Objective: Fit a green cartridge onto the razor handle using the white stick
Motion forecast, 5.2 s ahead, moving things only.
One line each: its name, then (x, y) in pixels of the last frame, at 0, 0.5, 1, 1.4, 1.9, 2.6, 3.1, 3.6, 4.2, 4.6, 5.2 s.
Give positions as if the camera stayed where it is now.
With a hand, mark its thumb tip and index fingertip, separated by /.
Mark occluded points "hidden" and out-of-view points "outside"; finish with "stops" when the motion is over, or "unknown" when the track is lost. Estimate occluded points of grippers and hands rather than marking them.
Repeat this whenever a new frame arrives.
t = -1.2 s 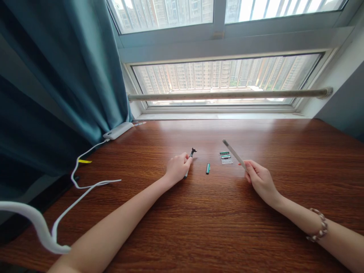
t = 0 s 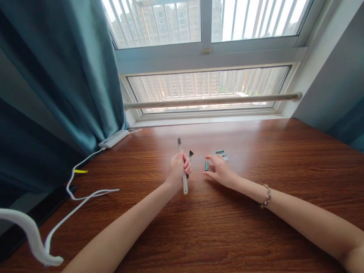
white toothbrush: (183, 166) (192, 179) (194, 177) (200, 179) (204, 177) (209, 179) (207, 181) (206, 179) (208, 180) (206, 178) (204, 178)
green razor cartridge: (206, 166) (205, 165) (205, 166) (221, 159) (221, 160) (221, 161) (224, 162) (221, 163) (223, 162) stops
left hand: (186, 151)/(186, 161) (204, 161)/(203, 170) (204, 162)/(206, 170) (205, 163)/(212, 174) (210, 169)/(209, 178) (216, 174)/(213, 184) (215, 174)/(212, 183) (212, 170)/(215, 178) (214, 174)/(216, 182) (212, 172)/(214, 181) (212, 171)/(211, 180)
right hand: (204, 172)/(204, 160) (206, 171)/(209, 153) (205, 175)/(205, 160) (226, 161)/(219, 156) (228, 164)/(220, 158) (227, 165)/(219, 160) (227, 165)/(220, 161) (222, 169)/(217, 159) (224, 169)/(222, 156) stops

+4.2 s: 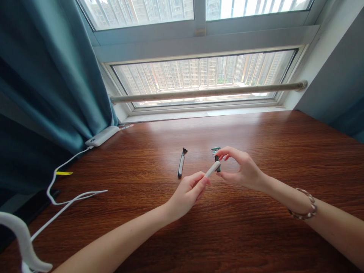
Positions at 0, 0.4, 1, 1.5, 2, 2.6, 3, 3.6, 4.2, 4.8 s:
white toothbrush: (200, 185) (198, 183) (196, 181) (195, 180) (199, 184) (199, 182) (197, 186) (198, 184) (192, 182) (196, 182)
left hand: (207, 178)/(210, 186) (205, 175)/(207, 185) (204, 174)/(204, 183) (204, 173)/(204, 182) (208, 177)/(208, 186) (207, 177)/(208, 185) (207, 174)/(208, 184) (206, 174)/(208, 182) (200, 168)/(202, 175) (203, 173)/(206, 181)
right hand: (218, 173)/(216, 157) (219, 172)/(217, 155) (220, 174)/(216, 157) (220, 175)/(214, 157) (221, 172)/(215, 156) (221, 171)/(217, 155) (221, 168)/(215, 153) (221, 174)/(215, 155) (220, 168)/(212, 153) (220, 165)/(213, 155)

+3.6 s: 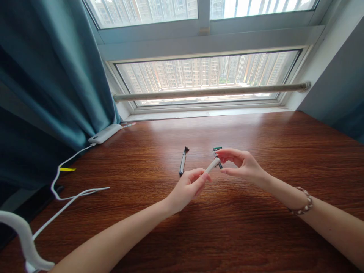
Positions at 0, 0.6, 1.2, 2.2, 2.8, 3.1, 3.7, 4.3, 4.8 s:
left hand: (207, 173)/(209, 181) (201, 167)/(204, 174) (205, 171)/(208, 179) (207, 174)/(210, 182) (206, 173)/(209, 181) (209, 174)/(209, 183) (202, 169)/(204, 176) stops
right hand: (223, 173)/(216, 154) (221, 167)/(213, 153) (221, 164)/(214, 155) (220, 168)/(215, 160) (219, 171)/(217, 158) (220, 174)/(220, 148) (219, 175)/(213, 155) (217, 173)/(212, 160) (217, 169)/(212, 165)

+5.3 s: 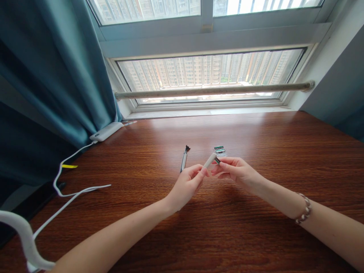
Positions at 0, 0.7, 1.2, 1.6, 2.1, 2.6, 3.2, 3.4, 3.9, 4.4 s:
white toothbrush: (197, 178) (197, 179) (196, 180) (196, 181) (199, 183) (196, 178) (198, 179) (197, 179) (197, 187) (198, 189)
green razor cartridge: (217, 160) (218, 161) (220, 161) (220, 161) (220, 163) (217, 164) (219, 163) (220, 162) (231, 152) (229, 155)
left hand: (207, 170)/(209, 178) (206, 169)/(208, 177) (205, 167)/(207, 176) (206, 168)/(208, 176) (209, 173)/(210, 181) (207, 171)/(208, 179) (208, 173)/(207, 182) (206, 172)/(207, 180) (209, 177)/(205, 180) (205, 172)/(207, 179)
right hand: (220, 165)/(213, 163) (222, 161)/(213, 161) (223, 162)/(217, 157) (225, 158)/(220, 158) (223, 169)/(221, 149) (222, 173)/(220, 145) (220, 174)/(223, 143) (221, 171)/(222, 144) (233, 146)/(227, 149) (228, 149)/(222, 149)

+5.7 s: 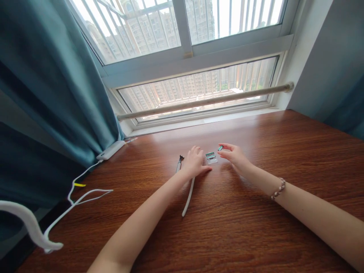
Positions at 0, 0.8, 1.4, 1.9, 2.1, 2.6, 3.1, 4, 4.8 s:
green razor cartridge: (220, 148) (205, 160) (201, 170) (200, 169) (199, 170) (198, 172) (196, 172) (194, 168) (198, 174)
clear plastic cartridge tray: (212, 158) (199, 166) (197, 167) (197, 166) (197, 166) (198, 167) (198, 168) (195, 164) (199, 168)
green razor cartridge: (210, 154) (197, 160) (196, 161) (197, 161) (197, 160) (198, 161) (200, 162) (197, 159) (201, 163)
left hand: (212, 168)/(205, 154) (204, 174)/(196, 163) (204, 176)/(195, 163) (203, 176)/(195, 162) (203, 176)/(195, 162) (204, 178)/(196, 163) (198, 172)/(196, 162) (195, 167)/(195, 159) (199, 171)/(200, 163)
right hand: (218, 151)/(218, 145) (206, 167)/(204, 155) (206, 175)/(202, 168) (208, 168)/(209, 168) (208, 168)/(210, 169) (206, 170)/(212, 169) (206, 172)/(208, 172) (206, 168)/(204, 159) (206, 170)/(207, 168)

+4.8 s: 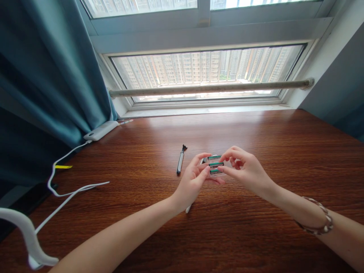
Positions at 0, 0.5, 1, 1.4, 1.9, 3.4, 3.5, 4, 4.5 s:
white toothbrush: (188, 208) (188, 208) (188, 208) (188, 208) (188, 208) (206, 189) (212, 190) (221, 158) (221, 154)
green razor cartridge: (216, 171) (220, 176) (219, 170) (227, 159) (236, 158) (236, 158) (236, 158) hidden hidden
clear plastic cartridge tray: (216, 165) (220, 171) (219, 165) (228, 157) (235, 156) (235, 156) (235, 156) (235, 156) hidden
green razor cartridge: (214, 157) (216, 162) (220, 159) (228, 151) (234, 143) (196, 162) (198, 163) (197, 149) (200, 153)
left hand: (213, 167)/(212, 157) (215, 170)/(217, 161) (216, 168)/(211, 157) (219, 174)/(218, 165) (223, 181)/(224, 177) (197, 158)/(198, 163) (196, 158)/(199, 163) (193, 151)/(199, 146) (204, 161)/(201, 146)
right hand: (220, 166)/(220, 164) (222, 160)/(219, 162) (224, 158)/(221, 159) (229, 150)/(229, 151) (236, 143)/(236, 143) (208, 185)/(206, 173) (209, 186)/(207, 172) (222, 165)/(215, 152) (229, 161)/(219, 148)

